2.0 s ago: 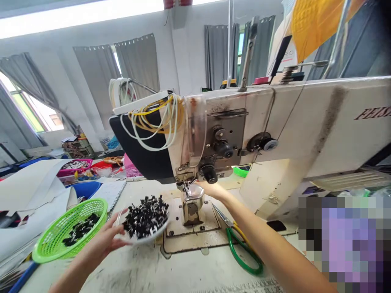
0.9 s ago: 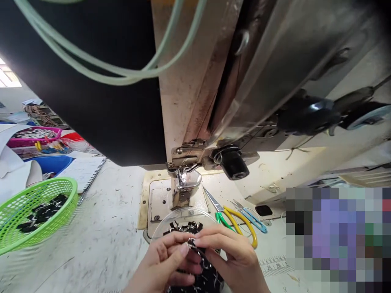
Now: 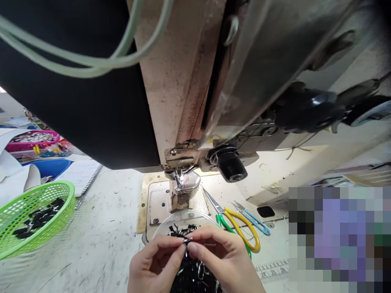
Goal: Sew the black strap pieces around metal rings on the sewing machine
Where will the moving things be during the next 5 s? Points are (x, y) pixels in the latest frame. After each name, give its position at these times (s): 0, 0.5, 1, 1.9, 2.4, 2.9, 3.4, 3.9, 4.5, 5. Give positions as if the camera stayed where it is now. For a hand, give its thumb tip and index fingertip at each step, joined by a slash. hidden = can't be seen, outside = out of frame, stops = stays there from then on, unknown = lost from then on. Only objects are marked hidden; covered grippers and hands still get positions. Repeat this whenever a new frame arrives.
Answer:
black strap piece with metal ring: (187, 242) (190, 238) (178, 225) (184, 221) (179, 182) (178, 183) (179, 184) hidden hidden hidden
right hand: (187, 244)/(188, 242) (191, 240)/(191, 239) (186, 241)/(192, 242) (185, 219)/(186, 223) (200, 190)/(184, 189) (201, 194)/(179, 189) (206, 196)/(186, 185) (184, 242)/(184, 246) (198, 240)/(191, 246) (201, 239)/(189, 226)

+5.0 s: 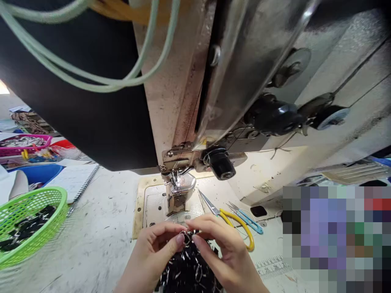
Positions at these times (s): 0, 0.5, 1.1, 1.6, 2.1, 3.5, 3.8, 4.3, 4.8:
black strap piece with metal ring: (188, 238) (186, 236) (183, 235) (179, 220) (176, 185) (175, 184) (173, 185) hidden hidden
black strap piece with metal ring: hidden hidden hidden hidden hidden hidden hidden (179, 238) (187, 245)
left hand: (187, 234)/(190, 234) (188, 233)/(186, 235) (183, 236)/(184, 238) (183, 217)/(182, 224) (178, 181)/(170, 193) (177, 179)/(170, 186) (175, 177)/(170, 184) (177, 240)/(186, 238) (190, 251)/(190, 244)
right hand: (197, 239)/(186, 226) (185, 236)/(183, 234) (181, 241)/(183, 239) (182, 219)/(184, 224) (189, 192)/(180, 190) (210, 202)/(197, 197) (195, 239)/(189, 241) (188, 246)/(185, 246) (186, 245)/(185, 245)

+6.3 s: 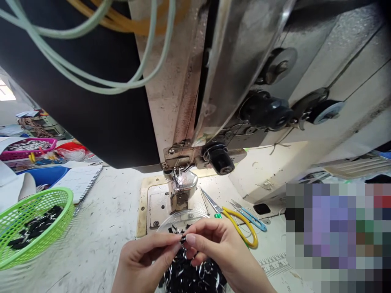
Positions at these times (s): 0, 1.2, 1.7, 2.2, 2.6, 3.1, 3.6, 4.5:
black strap piece with metal ring: (183, 239) (180, 188) (178, 184) (177, 184) (176, 182) hidden hidden hidden
black strap piece with metal ring: hidden hidden hidden hidden hidden hidden (173, 233) (184, 228)
left hand: (180, 244)/(182, 240) (184, 186)/(176, 197) (177, 180)/(173, 183) (176, 181)/(174, 185) (178, 175)/(173, 182) (169, 217)/(169, 225) (166, 225)/(174, 224) (183, 231)/(183, 231)
right hand: (184, 241)/(184, 240) (186, 188)/(185, 194) (195, 190)/(181, 185) (197, 192)/(180, 188) (209, 200)/(197, 198) (184, 232)/(182, 238) (183, 236)/(178, 242) (186, 235)/(185, 241)

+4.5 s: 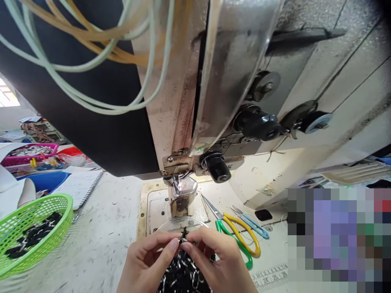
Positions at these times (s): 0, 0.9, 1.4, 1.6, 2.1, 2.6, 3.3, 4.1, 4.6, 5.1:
black strap piece with metal ring: (183, 236) (181, 243) (183, 242) (182, 243) (179, 210) (177, 190) (178, 190) hidden hidden hidden
black strap piece with metal ring: hidden hidden hidden hidden hidden hidden hidden (169, 236) (185, 244) (185, 248)
left hand: (182, 239)/(183, 238) (184, 245)/(191, 244) (184, 246)/(191, 240) (183, 247)/(189, 245) (184, 207)/(178, 215) (178, 185)/(172, 189) (177, 182)/(173, 191) (168, 231)/(174, 234) (184, 250)/(191, 241) (183, 243)/(192, 243)
right hand: (185, 243)/(184, 249) (184, 239)/(178, 246) (184, 241)/(182, 243) (182, 239)/(183, 244) (179, 209)/(180, 215) (195, 197)/(180, 192) (198, 199)/(181, 196) (184, 237)/(178, 245) (189, 235)/(190, 243) (187, 241)/(191, 243)

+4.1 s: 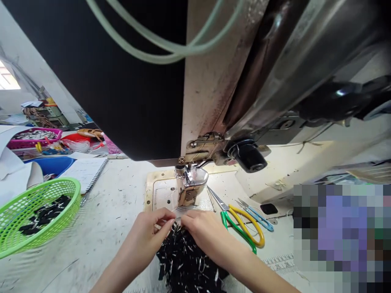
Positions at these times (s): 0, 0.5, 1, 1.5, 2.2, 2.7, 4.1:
black strap piece with metal ring: (178, 223) (196, 232) (198, 236) (201, 242) (195, 231) (193, 231) (197, 239)
left hand: (177, 218)/(183, 221) (196, 237)/(201, 229) (198, 232)/(205, 232) (200, 237)/(197, 241) (202, 235)/(199, 233) (196, 230)/(194, 229) (203, 238)/(200, 246)
right hand: (191, 225)/(185, 232) (200, 223)/(200, 231) (199, 229)/(202, 231) (201, 237)/(202, 234) (198, 229)/(200, 236) (196, 236)/(192, 226) (199, 240)/(204, 243)

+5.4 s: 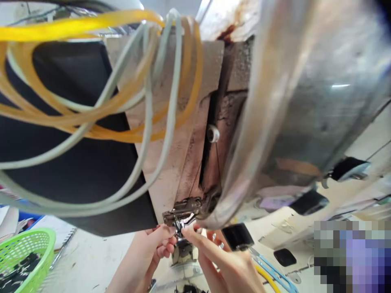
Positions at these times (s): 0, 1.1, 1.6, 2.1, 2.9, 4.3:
black strap piece with metal ring: hidden hidden outside outside outside (181, 257)
left hand: (179, 227)/(173, 233) (171, 254)/(172, 268) outside/(172, 289) outside outside (190, 261)/(180, 270)
right hand: (204, 248)/(183, 236) outside outside outside outside (184, 260)/(185, 271)

